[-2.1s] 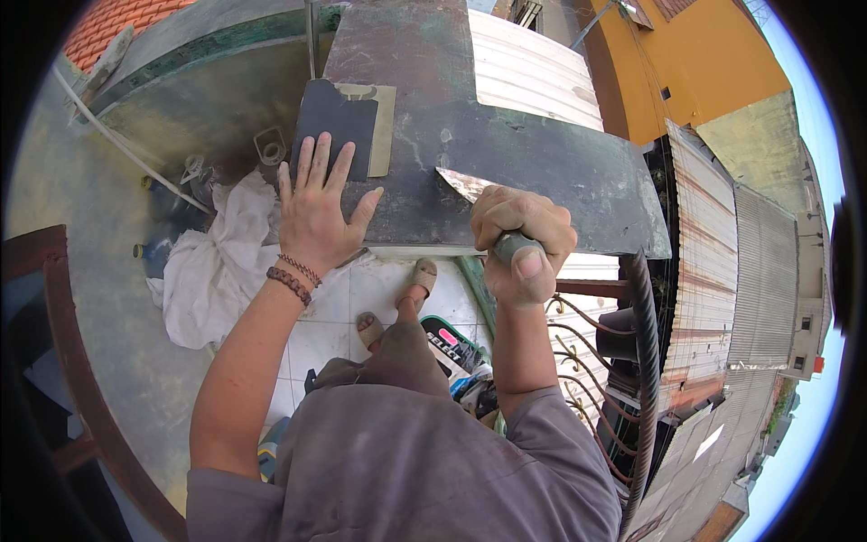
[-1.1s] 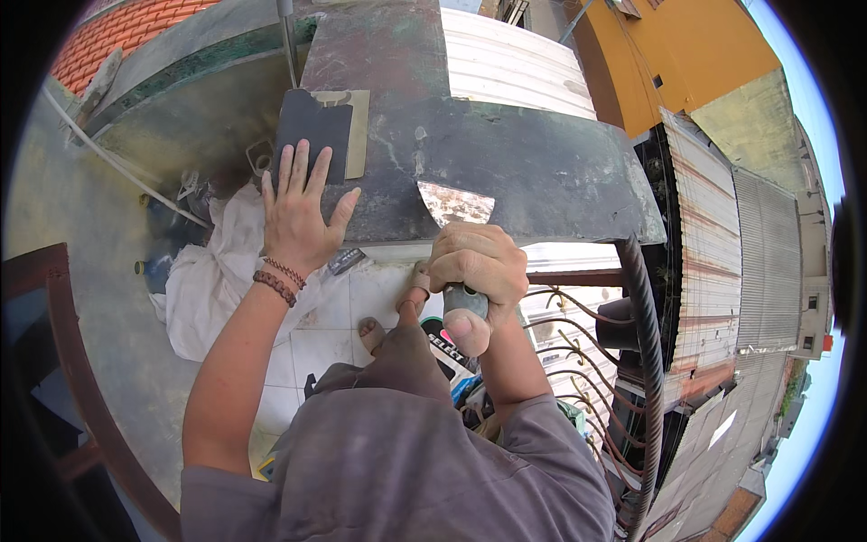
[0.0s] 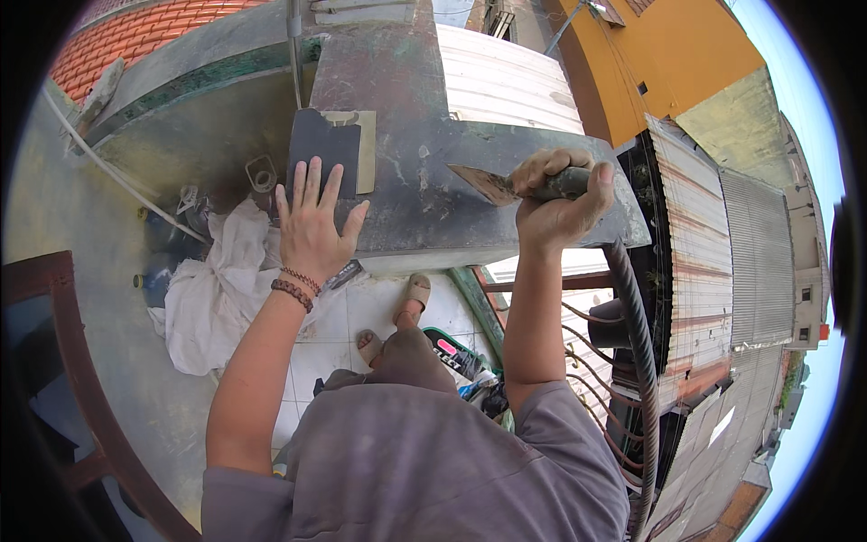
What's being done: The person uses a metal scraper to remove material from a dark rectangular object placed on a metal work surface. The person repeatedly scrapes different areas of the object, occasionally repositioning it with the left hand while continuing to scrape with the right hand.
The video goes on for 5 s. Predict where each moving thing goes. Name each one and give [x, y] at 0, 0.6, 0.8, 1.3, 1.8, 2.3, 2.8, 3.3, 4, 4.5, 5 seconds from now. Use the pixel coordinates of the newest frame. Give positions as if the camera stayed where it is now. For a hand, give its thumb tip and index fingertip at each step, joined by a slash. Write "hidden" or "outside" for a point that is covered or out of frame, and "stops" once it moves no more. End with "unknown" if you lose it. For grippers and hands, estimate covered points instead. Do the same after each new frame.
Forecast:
metal scraper with green handle: [504, 188] [512, 159] [509, 156] [512, 164] [522, 130] [507, 116] [457, 129] [456, 121] [449, 91] [412, 140] [447, 97]
dark folded sandpaper sheets: [333, 152] [344, 151] [349, 159] [340, 159] [340, 159] [340, 159] [340, 159] [333, 167] [332, 169] [313, 171] [310, 175]
left hand: [362, 208]/[335, 166] [420, 187]/[408, 147] [422, 190]/[413, 157] [423, 214]/[423, 204] [448, 247]/[441, 238] [483, 362]/[476, 355] [450, 285]/[426, 286] [327, 196]/[281, 184] [336, 188]/[282, 184] [322, 193]/[266, 197] [321, 193]/[266, 200]
right hand: [605, 164]/[546, 168] [585, 92]/[552, 103] [573, 94]/[536, 101] [572, 121]/[548, 125] [557, 65]/[540, 81] [528, 30]/[529, 58] [444, 29]/[465, 50] [433, 26]/[457, 47] outside/[462, 18] [362, 48]/[390, 61] [439, 3]/[460, 24]

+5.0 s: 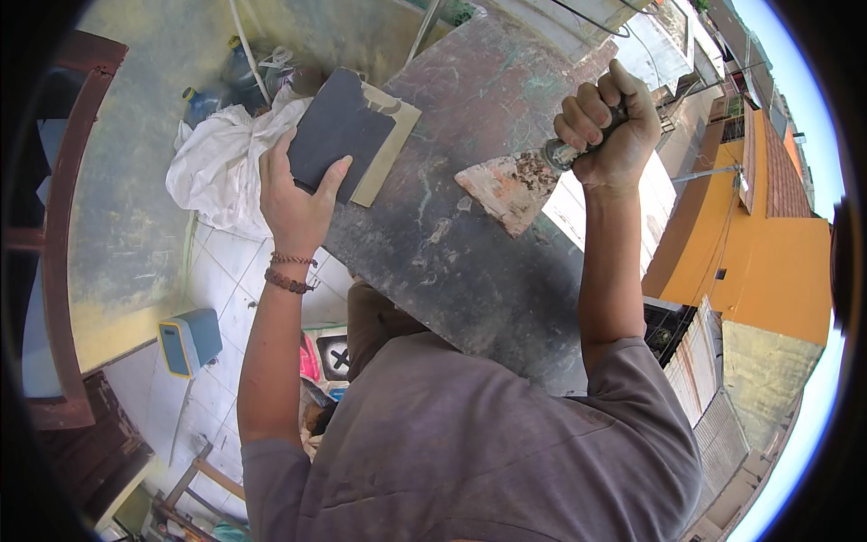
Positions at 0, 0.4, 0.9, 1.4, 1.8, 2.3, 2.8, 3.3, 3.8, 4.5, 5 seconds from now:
metal scraper with green handle: [532, 172] [543, 183] [466, 177] [424, 145] [430, 209] [421, 167] [412, 220] [393, 173] [414, 240] [412, 195] [424, 213]
right hand: [610, 68]/[613, 109] [626, 71]/[624, 119] [447, 13]/[426, 75] [359, 7]/[376, 52] [335, 85]/[367, 123] [361, 21]/[372, 64] [332, 82]/[357, 124] [336, 20]/[359, 69] [322, 111]/[350, 151] [374, 34]/[400, 88] [353, 71]/[370, 112]

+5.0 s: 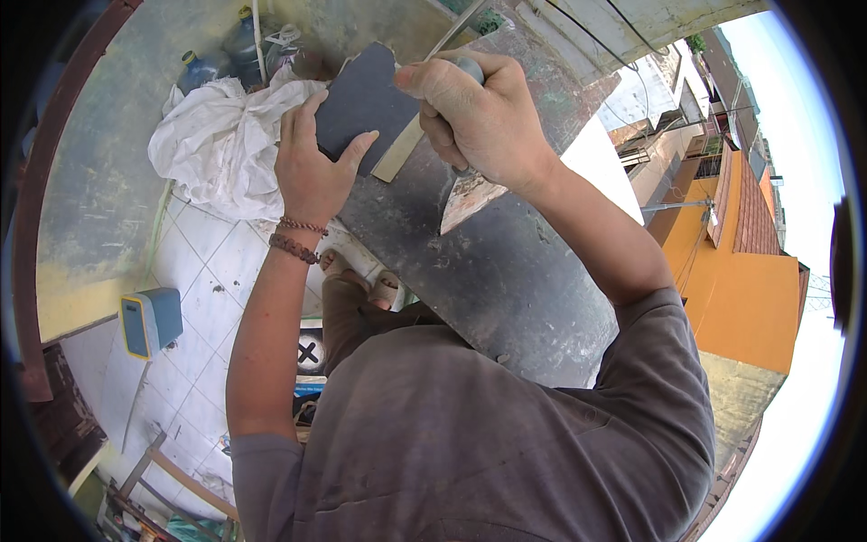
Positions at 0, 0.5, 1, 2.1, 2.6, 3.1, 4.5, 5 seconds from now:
metal scraper with green handle: [471, 187] [460, 188] [477, 118] [447, 212] [435, 164] [432, 169] [476, 327] [472, 325]
left hand: [371, 135]/[324, 94] [374, 133]/[327, 91] [375, 131]/[325, 91] [374, 135]/[325, 94] [381, 131]/[329, 89] [376, 131]/[326, 90] [381, 139]/[337, 101] [376, 139]/[348, 122]
right hand: [432, 39]/[436, 82] [432, 33]/[452, 73] outside/[502, 14] [385, 78]/[418, 110] [385, 47]/[403, 78] [409, 26]/[423, 54] [435, 457]/[451, 410] [396, 442]/[417, 393]

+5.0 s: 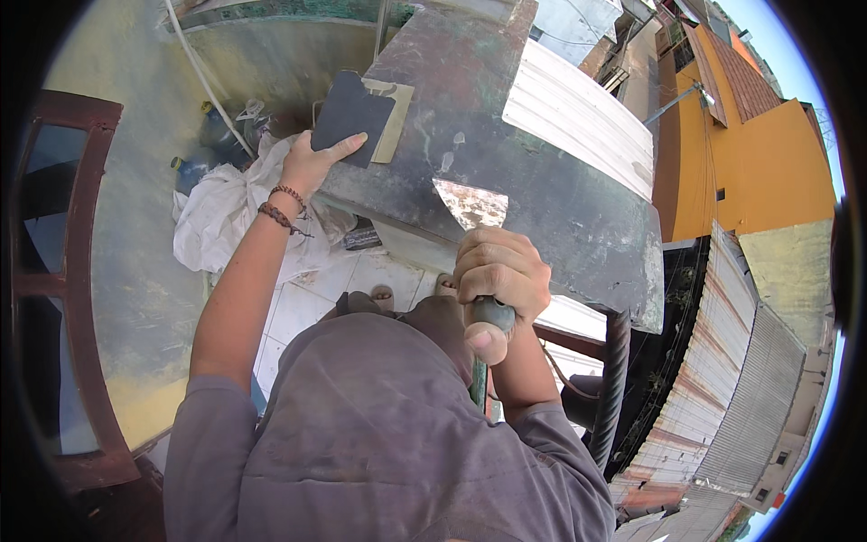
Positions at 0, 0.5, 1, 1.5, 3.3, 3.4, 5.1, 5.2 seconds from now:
metal scraper with green handle: [480, 217] [483, 217] [479, 248] [469, 204] [471, 200] [474, 199] [460, 188] [465, 194]
right hand: [457, 350]/[466, 306] [430, 316]/[452, 288] [446, 374]/[455, 332] [456, 296]/[460, 277] [451, 266]/[461, 260] [463, 263]/[467, 258] [398, 269]/[427, 252] [403, 285]/[432, 269]

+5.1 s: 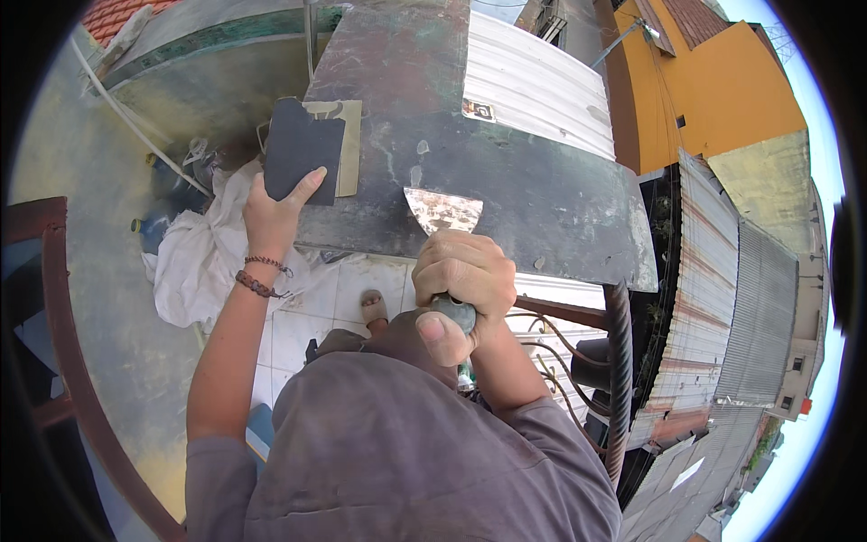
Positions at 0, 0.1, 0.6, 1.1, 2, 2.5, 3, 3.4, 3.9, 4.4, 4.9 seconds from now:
metal scraper with green handle: [446, 221] [454, 229] [630, 305] [569, 350] [623, 450] [650, 411] [650, 418] [660, 406] [694, 390] [696, 385] [654, 337]
dark folded sandpaper sheets: [312, 150] [314, 151] [298, 142] [571, 277] [695, 437] [713, 379] [711, 397] [718, 389] [743, 363] [753, 352] [663, 256]
left hand: [324, 174]/[292, 178] [324, 175]/[292, 178] [292, 166]/[272, 160] [533, 316]/[522, 272] [660, 276]/[659, 223] [483, 179]/[439, 121] [625, 260]/[637, 236] [637, 228]/[644, 199] [619, 203]/[621, 162] [612, 222]/[626, 200] [340, 144]/[311, 108]
right hand: [403, 323]/[425, 294] [413, 342]/[436, 313] [694, 335]/[669, 326] [580, 312]/[583, 294] [676, 449]/[679, 447] [699, 398]/[701, 397] [694, 414]/[700, 412] [703, 408]/[707, 406] [728, 383]/[728, 385] [732, 374]/[731, 376] [660, 284]/[665, 278]

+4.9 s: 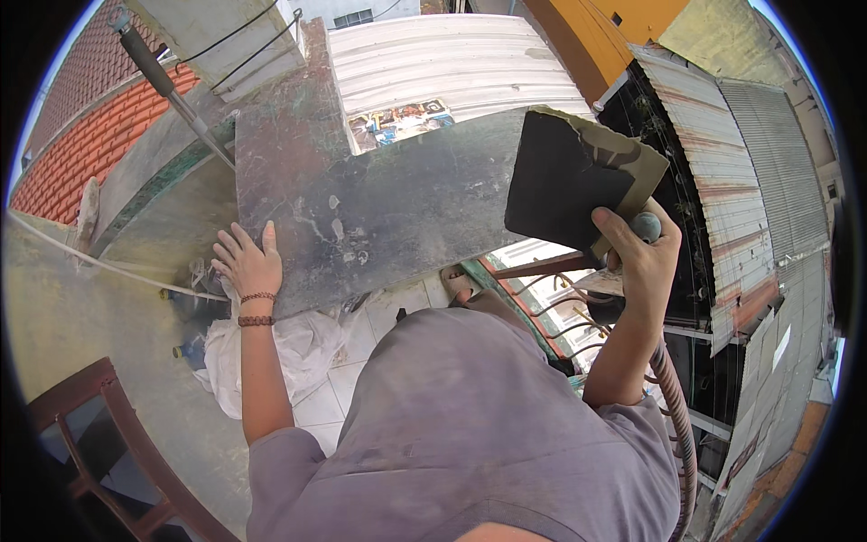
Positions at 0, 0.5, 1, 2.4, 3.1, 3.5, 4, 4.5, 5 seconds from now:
metal scraper with green handle: [616, 266] [476, 281] [571, 280] [644, 193] [646, 195] [645, 192] [636, 189] [487, 168] [479, 182]
dark folded sandpaper sheets: [580, 182] [374, 229] [348, 195] [288, 227] [319, 238] [345, 238] [305, 241] [307, 219] [326, 226]
left hand: [288, 229]/[254, 212] [318, 273]/[308, 262] [397, 208]/[358, 170] [354, 206]/[313, 183] [351, 210]/[312, 195] [345, 208]/[315, 191] [316, 206]/[288, 194] [335, 196]/[306, 181] [353, 201]/[323, 182]
right hand: [594, 211]/[602, 199] [420, 213]/[434, 191] [539, 204]/[547, 179] [679, 140]/[675, 136] [679, 143]/[675, 141] [677, 141]/[672, 139] [676, 138]/[666, 134] [454, 271]/[474, 241] [442, 294]/[449, 258]

